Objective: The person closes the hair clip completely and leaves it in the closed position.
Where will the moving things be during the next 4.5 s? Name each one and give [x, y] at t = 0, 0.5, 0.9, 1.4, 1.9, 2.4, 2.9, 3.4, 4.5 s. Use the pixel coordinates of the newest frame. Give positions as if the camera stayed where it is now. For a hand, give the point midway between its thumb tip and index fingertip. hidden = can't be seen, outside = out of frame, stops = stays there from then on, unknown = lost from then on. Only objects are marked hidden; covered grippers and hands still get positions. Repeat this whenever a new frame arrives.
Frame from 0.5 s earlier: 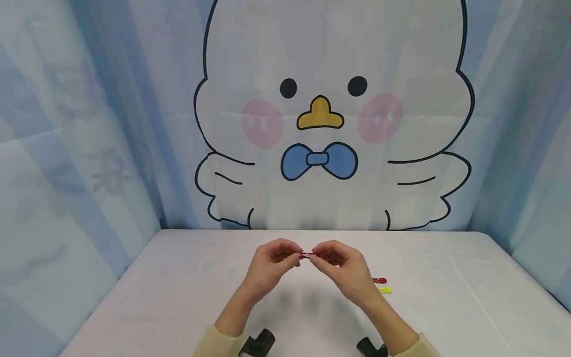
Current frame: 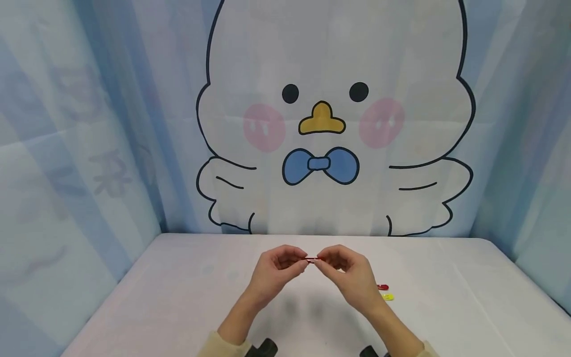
red snap hair clip: [311, 259] [312, 261] [313, 263] [314, 263] [316, 264] [320, 267] [339, 274] [371, 284] [386, 305]
left hand: [308, 259] [308, 261] [308, 263] [307, 260] [309, 262] [301, 266] [285, 267] [274, 270] [256, 274]
right hand: [318, 259] [316, 260] [317, 262] [317, 263] [317, 265] [324, 268] [343, 276] [369, 285] [389, 302]

